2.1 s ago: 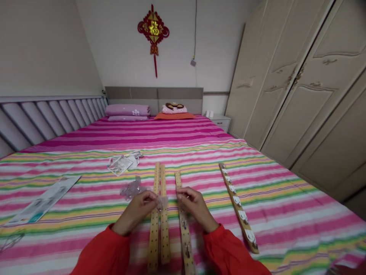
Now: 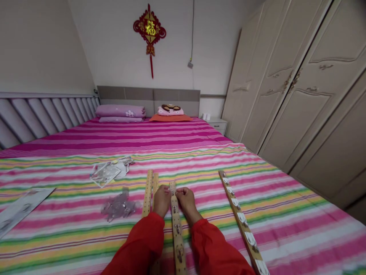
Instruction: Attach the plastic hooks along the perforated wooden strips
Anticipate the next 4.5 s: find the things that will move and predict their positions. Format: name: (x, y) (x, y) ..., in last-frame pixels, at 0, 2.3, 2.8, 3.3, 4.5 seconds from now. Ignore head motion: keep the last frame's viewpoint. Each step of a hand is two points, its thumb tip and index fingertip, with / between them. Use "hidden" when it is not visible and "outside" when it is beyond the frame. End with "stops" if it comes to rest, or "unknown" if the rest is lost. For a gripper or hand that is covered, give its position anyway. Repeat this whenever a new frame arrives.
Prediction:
perforated wooden strip: (177, 228) hidden hidden (216, 233) (234, 224)
left hand: (169, 191)/(170, 188) (110, 244)/(115, 236) (111, 243)/(115, 236) stops

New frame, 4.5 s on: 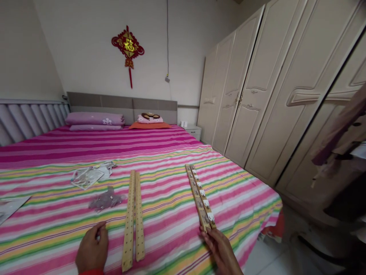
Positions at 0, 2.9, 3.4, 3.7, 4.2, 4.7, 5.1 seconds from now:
clear plastic adhesive hook: hidden hidden (99, 200) (93, 208) (129, 224) (143, 239) (148, 236)
left hand: (104, 226)/(105, 223) (100, 205)/(99, 206) (98, 200)/(102, 199) (93, 205)/(92, 206) (127, 230)/(126, 231) (142, 239)/(139, 245) (146, 245)/(144, 251)

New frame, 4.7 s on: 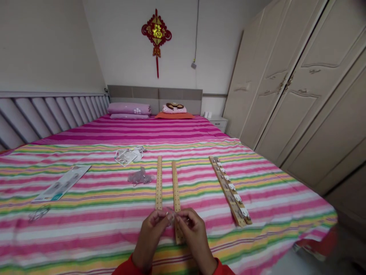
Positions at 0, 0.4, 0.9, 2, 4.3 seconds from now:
clear plastic adhesive hook: (172, 215) (177, 213) (180, 223) stops
left hand: (172, 214)/(168, 218) (175, 220)/(173, 224) (179, 222)/(176, 223) (179, 219)/(176, 226) (177, 232)/(180, 238)
right hand: (176, 216)/(177, 217) (185, 212)/(183, 217) (183, 214)/(182, 217) (179, 218)/(181, 210) (183, 210)/(185, 213)

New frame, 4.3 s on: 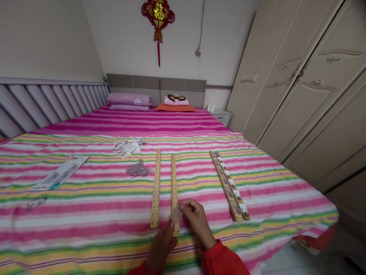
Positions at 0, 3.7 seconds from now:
left hand: (173, 225)/(176, 231) (182, 204)/(176, 217)

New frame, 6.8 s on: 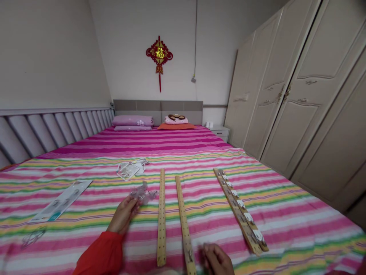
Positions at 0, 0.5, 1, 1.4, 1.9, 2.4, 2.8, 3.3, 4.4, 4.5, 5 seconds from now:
clear plastic adhesive hook: (139, 193) (145, 201) (153, 196) (170, 199) (176, 211) (184, 218) (187, 220) (186, 226) stops
left hand: (140, 198)/(138, 197) (150, 208)/(150, 208) (145, 207)/(144, 209) (145, 205)/(142, 204) (180, 223)/(175, 204) (184, 215)/(183, 211) (188, 216)/(185, 214) (185, 221)/(183, 219) (180, 223)/(179, 218) (181, 223)/(179, 218) (187, 220)/(180, 218)

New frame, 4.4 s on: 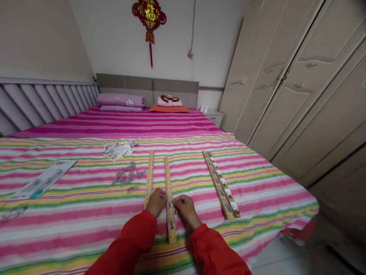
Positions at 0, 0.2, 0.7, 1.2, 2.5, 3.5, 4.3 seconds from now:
clear plastic adhesive hook: (132, 190) (132, 190) (132, 190) (132, 190) (157, 198) (166, 200) (168, 192)
left hand: (166, 199)/(165, 195) (167, 199)/(165, 194) (172, 196)/(166, 194) (170, 196)/(167, 193) (157, 191)/(157, 194) (164, 199)/(161, 198) (165, 188)/(166, 187)
right hand: (173, 201)/(174, 203) (172, 202)/(175, 201) (168, 204)/(175, 200) (169, 205)/(175, 201) (158, 206)/(165, 188) (171, 200)/(170, 196) (171, 190)/(175, 196)

